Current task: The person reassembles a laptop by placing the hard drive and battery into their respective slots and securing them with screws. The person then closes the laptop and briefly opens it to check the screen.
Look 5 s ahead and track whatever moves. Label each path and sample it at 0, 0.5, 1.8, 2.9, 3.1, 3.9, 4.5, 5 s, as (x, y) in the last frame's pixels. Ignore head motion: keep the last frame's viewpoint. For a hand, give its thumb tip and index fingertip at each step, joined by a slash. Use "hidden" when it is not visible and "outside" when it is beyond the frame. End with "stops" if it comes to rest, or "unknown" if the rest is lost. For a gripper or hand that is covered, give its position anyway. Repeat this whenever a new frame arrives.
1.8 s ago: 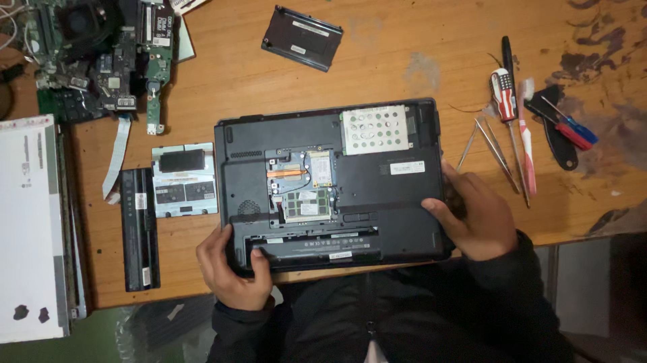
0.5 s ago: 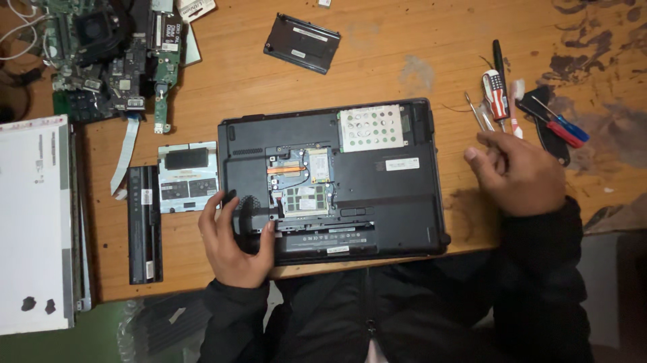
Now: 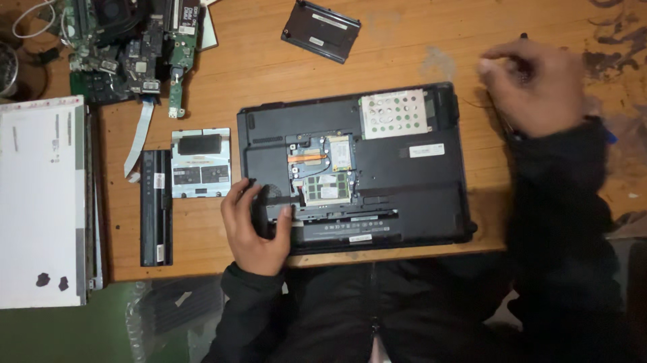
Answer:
stars-and-stripes handled screwdriver: (534, 104) (534, 104) (534, 104) (581, 70) outside (527, 97) (521, 100) (483, 107)
tiny screw: hidden hidden hidden hidden hidden (354, 132) (363, 140) (385, 176)
left hand: (285, 209)/(257, 187) (269, 203)/(253, 186) (344, 15)/(335, 6) (334, 12)/(320, 12) (326, 113)/(324, 105) (343, 137)/(347, 128) (355, 140)/(362, 141) (360, 142)/(367, 143)
right hand: (486, 63)/(490, 62) (438, 82)/(442, 82) (598, 62)/(601, 69) (566, 99)/(566, 109) outside/(637, 62) (462, 112)/(471, 107) (449, 130)/(438, 129) (425, 158)/(420, 161)

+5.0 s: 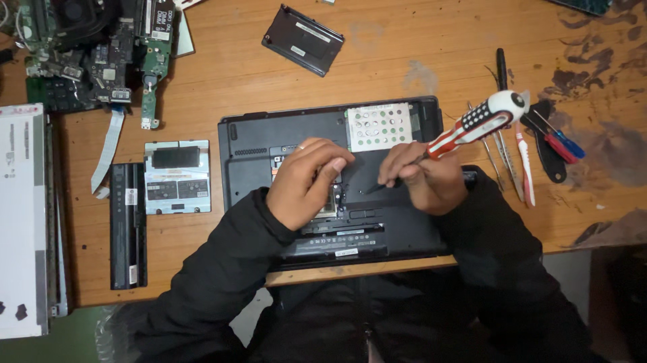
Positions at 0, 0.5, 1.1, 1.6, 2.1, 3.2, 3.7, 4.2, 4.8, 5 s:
stars-and-stripes handled screwdriver: (460, 134) (391, 169) (405, 167) (397, 179) (404, 168) (392, 177) (399, 191) (404, 195) (402, 182) (395, 164)
left hand: (339, 159)/(347, 159) (356, 197)/(361, 183) (355, 189)/(368, 185) (366, 197)/(373, 193) (364, 190)/(371, 183) (368, 189)/(366, 186) (352, 199)/(369, 191) (355, 198)/(371, 194) (359, 195)/(374, 190) (366, 192)/(374, 186)
right hand: (403, 173)/(398, 175) (364, 207)/(371, 186) (376, 194)/(365, 185) (372, 209)/(370, 192) (371, 199)/(380, 183) (371, 198)/(370, 189) (374, 202)/(386, 194) (378, 211)/(373, 196) (379, 201)/(376, 186) (393, 183)/(381, 176)

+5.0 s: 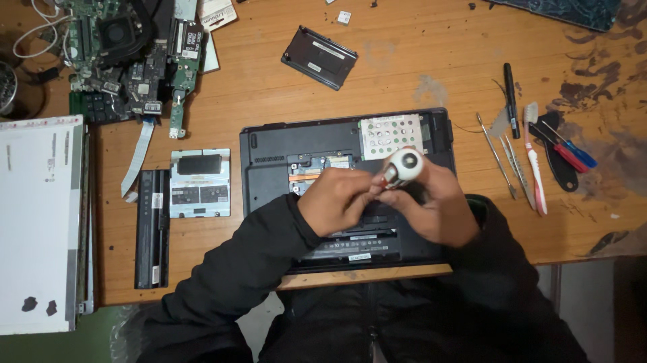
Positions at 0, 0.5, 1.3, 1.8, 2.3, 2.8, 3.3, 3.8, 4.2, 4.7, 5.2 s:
stars-and-stripes handled screwdriver: (400, 168) (513, 150) (476, 132) stops
black plastic hard drive cover: (319, 57) (319, 57) (307, 48) (369, 113) (389, 125) (392, 133) stops
left hand: (373, 197)/(380, 191) (299, 101)/(298, 89) (275, 34)/(267, 34) (366, 138)/(361, 148) (337, 103)/(336, 97) (343, 124)/(356, 114) (341, 121)/(354, 115) (369, 160)/(364, 115) (370, 163)/(363, 111) (367, 164)/(359, 111) (367, 161)/(358, 107)
right hand: (398, 188)/(387, 181) (508, 180)/(517, 178) (496, 155)/(510, 149) (395, 129)/(377, 82) (407, 114)/(410, 79) (412, 123)/(411, 96) (407, 121)/(406, 97) (404, 120)/(405, 102) (403, 116)/(405, 94) (409, 158)/(419, 98) (406, 157)/(415, 103)

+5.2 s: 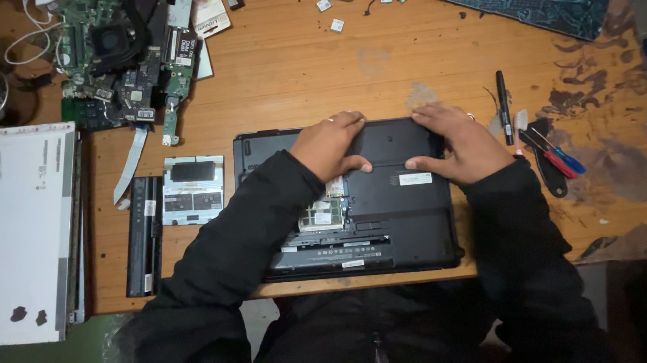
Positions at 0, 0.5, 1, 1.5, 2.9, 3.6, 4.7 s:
stars-and-stripes handled screwdriver: (476, 144) (476, 144) (476, 144) (476, 144) (476, 144) (480, 145) (444, 69)
black plastic hard drive cover: (391, 142) (391, 144) (393, 143) (394, 142) (391, 136) (415, 134) (415, 134)
left hand: (368, 172)/(359, 119) (371, 169)/(360, 123) (368, 172)/(368, 124) (366, 172)/(363, 123) (364, 164)/(366, 120) (380, 158)/(375, 117) (417, 114)/(422, 96)
right hand: (408, 168)/(415, 115) (405, 157)/(414, 118) (404, 126)/(417, 124) (412, 113)/(409, 116) (404, 159)/(412, 117) (485, 187)/(499, 189) (422, 102)/(427, 93)

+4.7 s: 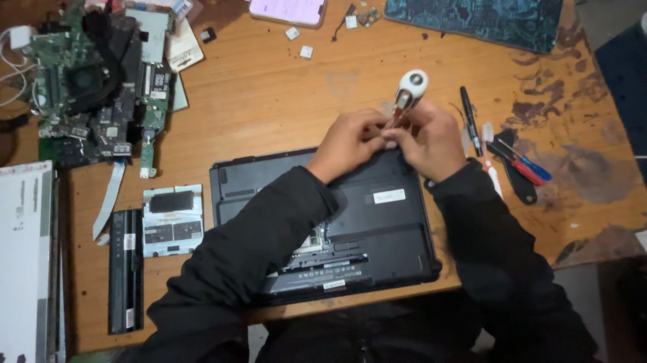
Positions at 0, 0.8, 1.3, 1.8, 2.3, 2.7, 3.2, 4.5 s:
stars-and-stripes handled screwdriver: (404, 103) (424, 91) (402, 76) (423, 90) (411, 92) (415, 86) (425, 94) (421, 101)
left hand: (388, 141)/(391, 124) (381, 136)/(392, 127) (383, 132)/(390, 122) (391, 137)/(399, 116) (386, 132)/(397, 120) (388, 127)/(388, 120) (384, 130)/(396, 119) (384, 131)/(392, 125)
right hand: (390, 131)/(394, 123) (395, 126)/(387, 113) (396, 123)/(390, 107) (394, 122)/(399, 110) (398, 119)/(398, 109) (394, 113)/(401, 104) (400, 110)/(414, 95) (409, 119)/(398, 115)

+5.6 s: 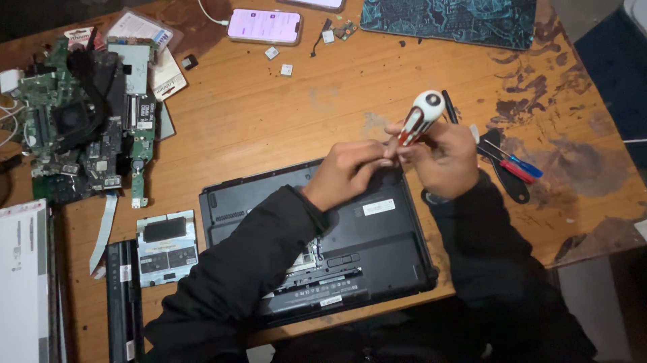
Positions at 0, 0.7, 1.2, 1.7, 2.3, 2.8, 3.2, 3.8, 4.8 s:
stars-and-stripes handled screwdriver: (417, 123) (435, 129) (438, 125) (431, 121) (430, 124) (427, 159) (425, 155) (430, 158) (415, 158)
left hand: (385, 164)/(386, 156) (391, 173)/(399, 166) (392, 170)/(398, 162) (394, 172)/(397, 164) (391, 170)/(400, 167) (393, 184)/(392, 177) (393, 188)/(398, 176) (394, 183)/(401, 178) (389, 179)/(395, 172)
right hand: (404, 143)/(395, 128) (415, 156)/(401, 142) (420, 151)/(401, 146) (416, 154)/(401, 153) (408, 157)/(404, 155) (394, 192)/(397, 174) (396, 182)/(407, 168) (399, 195)/(398, 151) (398, 177)/(393, 166)

